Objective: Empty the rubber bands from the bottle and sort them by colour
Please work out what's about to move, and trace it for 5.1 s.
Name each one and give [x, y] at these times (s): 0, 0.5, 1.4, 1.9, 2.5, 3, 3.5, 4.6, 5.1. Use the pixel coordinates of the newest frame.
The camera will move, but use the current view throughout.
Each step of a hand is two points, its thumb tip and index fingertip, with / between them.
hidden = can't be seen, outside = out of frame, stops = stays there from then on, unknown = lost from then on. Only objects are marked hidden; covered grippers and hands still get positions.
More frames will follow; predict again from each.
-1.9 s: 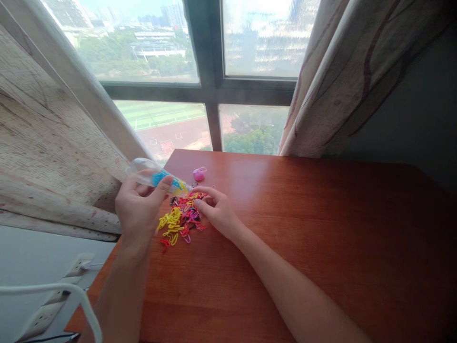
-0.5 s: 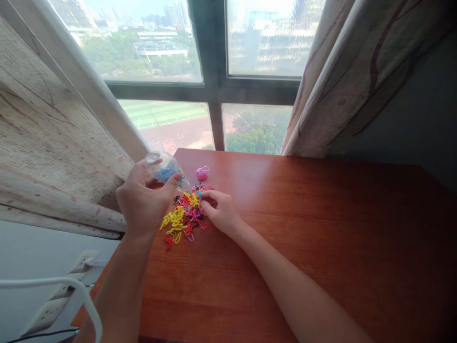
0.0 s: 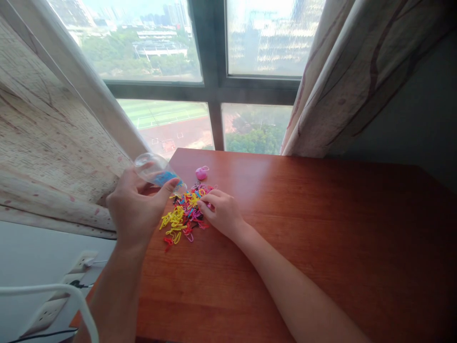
clear plastic bottle: [159, 173] [159, 178] [151, 181] [155, 183] [162, 179] [147, 174] [163, 172] [164, 178] [170, 166]
left hand: [176, 183]/[155, 164] [177, 185]/[157, 170] [164, 178]/[147, 174] [173, 183]/[154, 176] [179, 187]/[157, 169] [170, 184]/[141, 161] [182, 179]/[161, 161] [179, 177]/[167, 174] [185, 176]/[168, 157]
right hand: [198, 203]/[199, 207] [200, 203]/[194, 203] [193, 212]/[186, 196] [197, 214]/[186, 194] [201, 203]/[196, 198] [204, 200]/[203, 205] [205, 201]/[206, 201] [195, 209]/[190, 186] [212, 195]/[206, 193]

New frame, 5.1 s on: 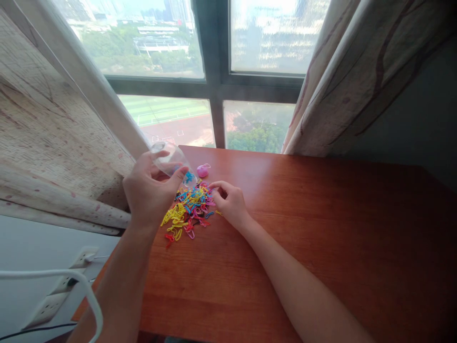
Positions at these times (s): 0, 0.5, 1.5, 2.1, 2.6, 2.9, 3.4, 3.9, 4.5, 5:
clear plastic bottle: [172, 163] [158, 163] [166, 176] [167, 173] [158, 172] [153, 167] [152, 173] [155, 173] [159, 171] [179, 168]
left hand: [187, 173]/[170, 153] [175, 172]/[154, 153] [178, 175]/[170, 176] [178, 174]/[165, 170] [176, 176]/[154, 162] [175, 176]/[150, 158] [172, 178]/[151, 162] [171, 177]/[155, 167] [167, 174]/[144, 163] unknown
right hand: [214, 192]/[208, 191] [218, 189]/[212, 189] [189, 213]/[188, 184] [192, 216]/[185, 188] [198, 207]/[192, 188] [200, 206]/[194, 188] [205, 198]/[200, 186] [211, 192]/[206, 185] [220, 184]/[216, 180] [223, 184]/[218, 180]

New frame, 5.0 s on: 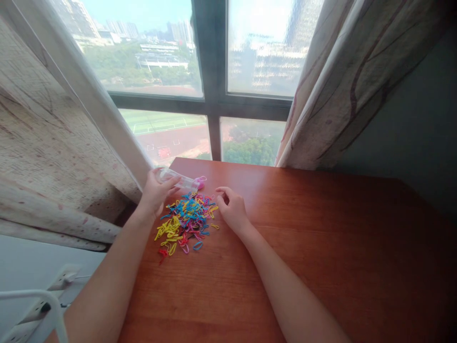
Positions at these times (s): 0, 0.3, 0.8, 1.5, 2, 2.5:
clear plastic bottle: [177, 182] [184, 180] [189, 181] stops
right hand: [219, 197]/[214, 193] [222, 196]/[216, 191] [231, 197]/[227, 190] [249, 226]/[243, 220] [263, 213]/[253, 216] [263, 214]/[252, 221]

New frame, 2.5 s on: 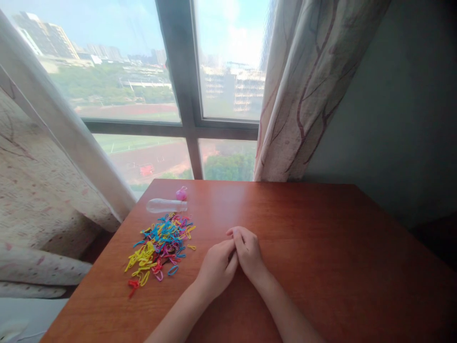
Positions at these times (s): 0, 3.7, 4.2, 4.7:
right hand: [236, 230]/[227, 239] [226, 238]/[221, 248] [226, 238]/[221, 246] [237, 226]/[231, 235]

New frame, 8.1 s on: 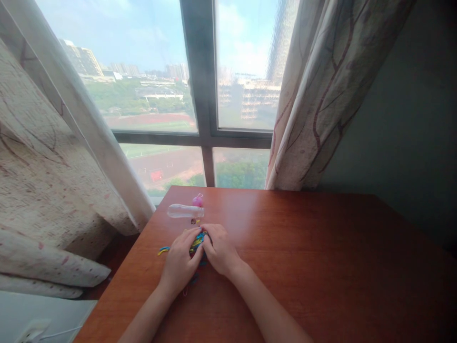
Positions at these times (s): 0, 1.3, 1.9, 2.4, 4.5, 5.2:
pile of colourful rubber bands: [196, 248] [241, 267] [244, 267] [249, 270] [249, 270] [257, 266]
left hand: [202, 243]/[205, 230] [179, 234]/[175, 226] [218, 244]/[221, 235] [195, 249]/[197, 239] unknown
right hand: [207, 237]/[198, 229] [266, 239]/[258, 237] [266, 239]/[257, 238] [266, 238]/[257, 238] [263, 243]/[256, 239] [269, 268]/[254, 252]

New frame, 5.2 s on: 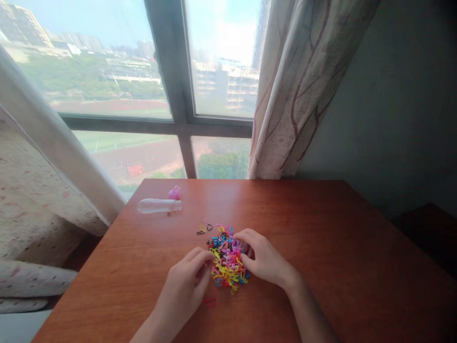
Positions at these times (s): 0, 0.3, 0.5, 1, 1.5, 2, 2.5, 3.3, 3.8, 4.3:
pile of colourful rubber bands: [228, 258] [217, 262] [220, 261] [225, 268] [222, 269] [228, 269] [218, 276] [222, 274] stops
left hand: [210, 264]/[215, 266] [197, 234]/[204, 222] [204, 230]/[213, 225] [217, 259]/[231, 252] [202, 246]/[208, 234] [218, 260]/[224, 242] [212, 254]/[216, 238] [211, 250]/[216, 240] [208, 252]/[211, 236] [203, 249]/[208, 238]
right hand: [245, 256]/[231, 243] [238, 261]/[220, 246] [243, 242]/[231, 234] [231, 234]/[219, 233] [229, 231]/[217, 229] [238, 244]/[227, 244] [226, 252]/[216, 243] [236, 245]/[227, 237] [238, 250]/[227, 240] [241, 248]/[232, 238]

